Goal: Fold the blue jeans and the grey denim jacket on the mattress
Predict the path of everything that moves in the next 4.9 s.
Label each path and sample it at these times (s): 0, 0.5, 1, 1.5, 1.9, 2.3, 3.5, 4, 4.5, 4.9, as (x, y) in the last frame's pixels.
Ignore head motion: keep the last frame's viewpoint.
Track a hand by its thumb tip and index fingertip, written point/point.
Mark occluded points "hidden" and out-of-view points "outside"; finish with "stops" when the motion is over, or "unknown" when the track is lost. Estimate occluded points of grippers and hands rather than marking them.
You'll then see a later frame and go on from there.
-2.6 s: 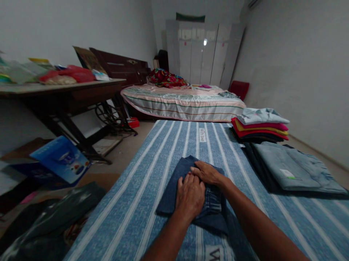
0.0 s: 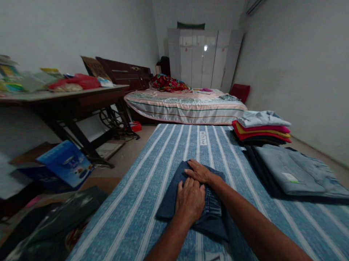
left hand: (202, 186)/(202, 182) (201, 185)/(201, 182) (202, 185)/(201, 182) (202, 185)/(201, 182) (201, 186)/(201, 181) (202, 186)/(202, 181) (199, 191)/(199, 181) (201, 191)/(200, 180) (198, 184)/(198, 178) (194, 181)/(197, 176)
right hand: (184, 171)/(185, 165) (183, 171)/(185, 165) (184, 169)/(186, 163) (184, 170)/(186, 163) (186, 169)/(188, 166) (189, 166)/(191, 166) (199, 180)/(199, 178) (195, 194)/(197, 182) (194, 198)/(200, 181) (194, 198)/(199, 183)

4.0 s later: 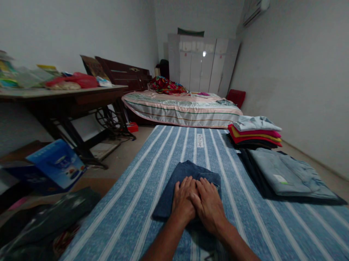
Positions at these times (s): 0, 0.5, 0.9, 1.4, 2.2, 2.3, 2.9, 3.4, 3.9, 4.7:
left hand: (198, 192)/(197, 181) (195, 185)/(195, 179) (191, 182)/(194, 177) (189, 180)/(192, 177) (180, 186)/(181, 178) (180, 190)/(179, 182) (183, 194)/(180, 185) (183, 193)/(180, 185) (183, 194)/(181, 185) (183, 200)/(179, 190)

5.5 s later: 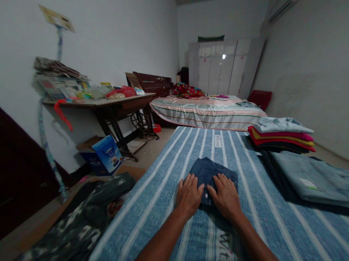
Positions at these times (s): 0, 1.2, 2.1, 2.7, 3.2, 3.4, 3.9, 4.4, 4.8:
folded dark blue jeans: (209, 183) (209, 183) (207, 181) (206, 178) (205, 176) (204, 176) (210, 173) (263, 164) (317, 157)
left hand: (202, 185)/(198, 178) (208, 178)/(208, 174) (190, 169)/(187, 167) (197, 170)/(190, 174) (197, 169)/(193, 171) (197, 170)/(193, 170) (208, 173)/(203, 167) (253, 160)/(251, 158) (301, 157)/(299, 154)
right hand: (209, 186)/(213, 178) (210, 182)/(212, 173) (225, 188)/(236, 176) (224, 184)/(232, 183) (223, 184)/(228, 183) unknown

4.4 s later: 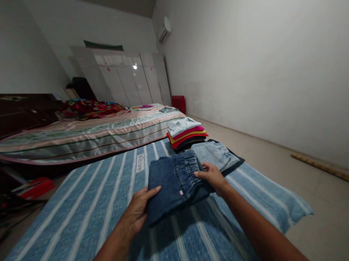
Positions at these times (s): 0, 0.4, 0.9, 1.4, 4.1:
folded dark blue jeans: (176, 184) (209, 150) (210, 153) (209, 153) hidden
left hand: (163, 190)/(163, 186) (201, 156)/(199, 154) (205, 156)/(202, 155) (205, 158)/(201, 157) unknown
right hand: (194, 174)/(196, 168) (219, 143)/(219, 142) (221, 144)/(221, 143) (220, 143)/(220, 143) outside

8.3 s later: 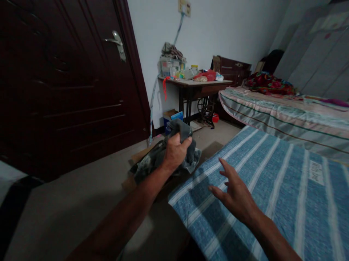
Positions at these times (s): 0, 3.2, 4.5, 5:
grey denim jacket: (169, 151) outside hidden hidden
left hand: (189, 137)/(190, 138) outside/(337, 177) unknown

